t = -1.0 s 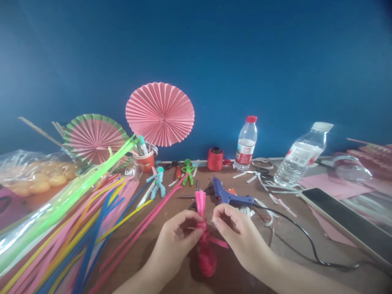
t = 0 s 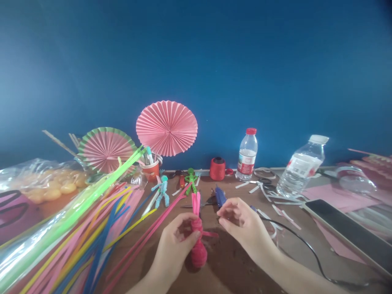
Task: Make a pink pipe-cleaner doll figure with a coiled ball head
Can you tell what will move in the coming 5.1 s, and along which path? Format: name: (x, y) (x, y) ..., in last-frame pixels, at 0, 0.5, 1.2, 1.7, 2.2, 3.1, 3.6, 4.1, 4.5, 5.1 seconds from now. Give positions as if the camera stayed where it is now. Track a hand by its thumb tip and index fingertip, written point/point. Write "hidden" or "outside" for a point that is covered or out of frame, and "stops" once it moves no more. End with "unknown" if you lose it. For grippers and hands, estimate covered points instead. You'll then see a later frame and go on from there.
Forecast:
pink pipe-cleaner doll: (197, 231) (198, 232) (196, 228) (192, 224) (195, 226) (204, 251) (203, 251) (203, 252) (204, 252) (206, 246)
left hand: (200, 233)/(198, 219) (200, 233)/(200, 221) (200, 230)/(196, 218) (195, 223)/(193, 215) (196, 226)/(195, 219) (207, 238)/(205, 237) (207, 236)/(205, 237) (206, 237)/(207, 240) (206, 239)/(207, 240) (204, 235)/(201, 233)
right hand: (223, 220)/(225, 213) (223, 230)/(217, 233) (231, 210)/(231, 220) (269, 173)/(271, 170) (281, 172)/(271, 172) (214, 235)/(209, 239) (215, 237)/(211, 242) (214, 238)/(213, 245) (214, 236)/(216, 240) (224, 228)/(215, 230)

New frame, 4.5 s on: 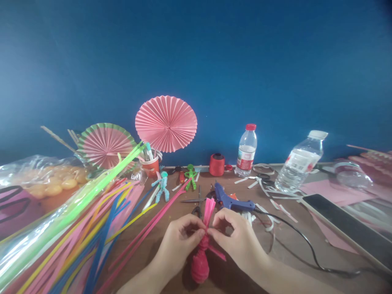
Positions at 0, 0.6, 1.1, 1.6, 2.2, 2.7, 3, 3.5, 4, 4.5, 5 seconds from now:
pink pipe-cleaner doll: (203, 243) (204, 237) (204, 227) (203, 228) (188, 221) stops
left hand: (205, 231)/(206, 232) (203, 228)/(200, 226) (205, 231)/(201, 216) (208, 238)/(204, 218) (173, 212)/(178, 203) (226, 243)/(228, 252) (227, 247)/(221, 248) (220, 245)/(222, 257) (209, 225)/(213, 224) (190, 209)/(194, 221) (148, 209)/(153, 204)
right hand: (213, 228)/(215, 232) (222, 221)/(213, 223) (221, 223)/(216, 224) (211, 239)/(207, 243) (277, 202)/(279, 223) (224, 235)/(221, 244) (223, 240)/(222, 247) (222, 240)/(225, 231) (242, 214)/(219, 233) (245, 216)/(215, 221) (216, 237)/(217, 240)

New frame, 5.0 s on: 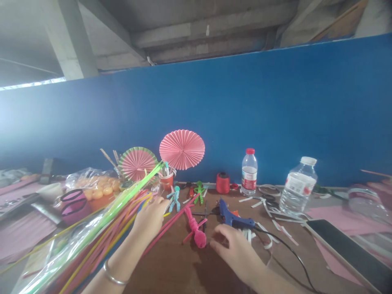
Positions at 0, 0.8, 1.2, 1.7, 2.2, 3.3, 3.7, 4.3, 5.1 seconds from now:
pink pipe-cleaner doll: (194, 225) (216, 201) (213, 198) (210, 194) (209, 200) (206, 198) (206, 198) (207, 199) (209, 201)
left hand: (165, 213)/(169, 210) (203, 203)/(209, 203) (212, 210)/(214, 204) (208, 200)/(209, 198) (207, 210)/(210, 198) (201, 201)/(204, 200) (203, 202)/(206, 202) (204, 202)/(205, 200) (204, 203)/(206, 205)
right hand: (215, 240)/(216, 243) (228, 191)/(221, 177) (223, 187)/(219, 174) (215, 198)/(215, 180) (216, 206)/(213, 208) (214, 202)/(211, 202) (212, 202)/(209, 203) (211, 203)/(208, 204) (212, 203)/(212, 207)

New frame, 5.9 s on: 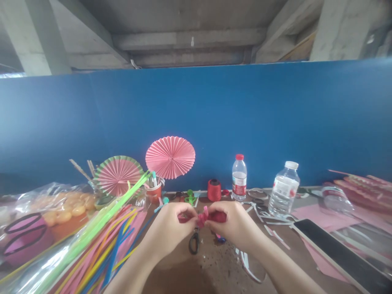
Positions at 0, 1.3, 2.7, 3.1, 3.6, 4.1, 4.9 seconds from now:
pink pipe-cleaner doll: (202, 218) (202, 220) (202, 219) (200, 201) (210, 203) (200, 220) (147, 211)
left hand: (197, 219)/(200, 223) (195, 223)/(199, 224) (201, 225)/(200, 223) (199, 206)/(196, 200) (179, 215)/(181, 209) (186, 204)/(187, 199) (139, 208)/(138, 207)
right hand: (209, 223)/(207, 224) (207, 225)/(205, 227) (204, 224)/(206, 227) (220, 195)/(214, 193) (212, 198)/(210, 199) (200, 214)/(199, 216) (243, 288)/outside

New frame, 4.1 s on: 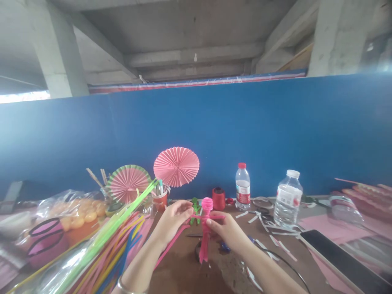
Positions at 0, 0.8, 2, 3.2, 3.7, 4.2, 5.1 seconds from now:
pink pipe-cleaner doll: (206, 225) (157, 216) (139, 238) (203, 255) (213, 249) (202, 241) (193, 226)
long pink pipe cleaner: hidden hidden hidden (227, 249) (232, 239) (231, 238) (237, 228)
left hand: (193, 210)/(193, 205) (150, 214)/(149, 212) (144, 244)/(143, 234) (203, 233)/(204, 227) (216, 239)/(210, 228) (203, 219)/(198, 218) (192, 204)/(188, 202)
right hand: (206, 220)/(205, 222) outside unknown

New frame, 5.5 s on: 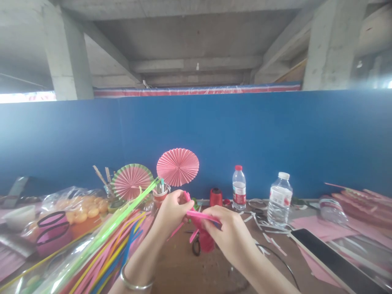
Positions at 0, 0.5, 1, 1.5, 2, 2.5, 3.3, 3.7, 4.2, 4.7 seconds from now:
pink pipe-cleaner doll: (198, 223) (216, 243) (208, 235) (204, 226) (204, 209) (206, 212) stops
long pink pipe cleaner: (216, 220) (235, 223) (226, 213) (229, 206) (229, 200) (267, 232) (263, 243) (244, 226) (223, 211) (225, 209)
left hand: (195, 201)/(191, 203) (186, 205)/(190, 211) (211, 224)/(209, 223) (213, 215)/(209, 214) (206, 202)/(205, 203) (209, 204)/(205, 198) (210, 203)/(206, 206) (208, 202)/(209, 205) (210, 203)/(211, 206) (214, 208)/(219, 204)
right hand: (205, 220)/(200, 224) (215, 217)/(210, 207) (214, 212)/(212, 215) (220, 203)/(214, 203) (227, 198)/(216, 192) (225, 205)/(217, 208) (216, 208)/(212, 209) (218, 210)/(213, 214) stops

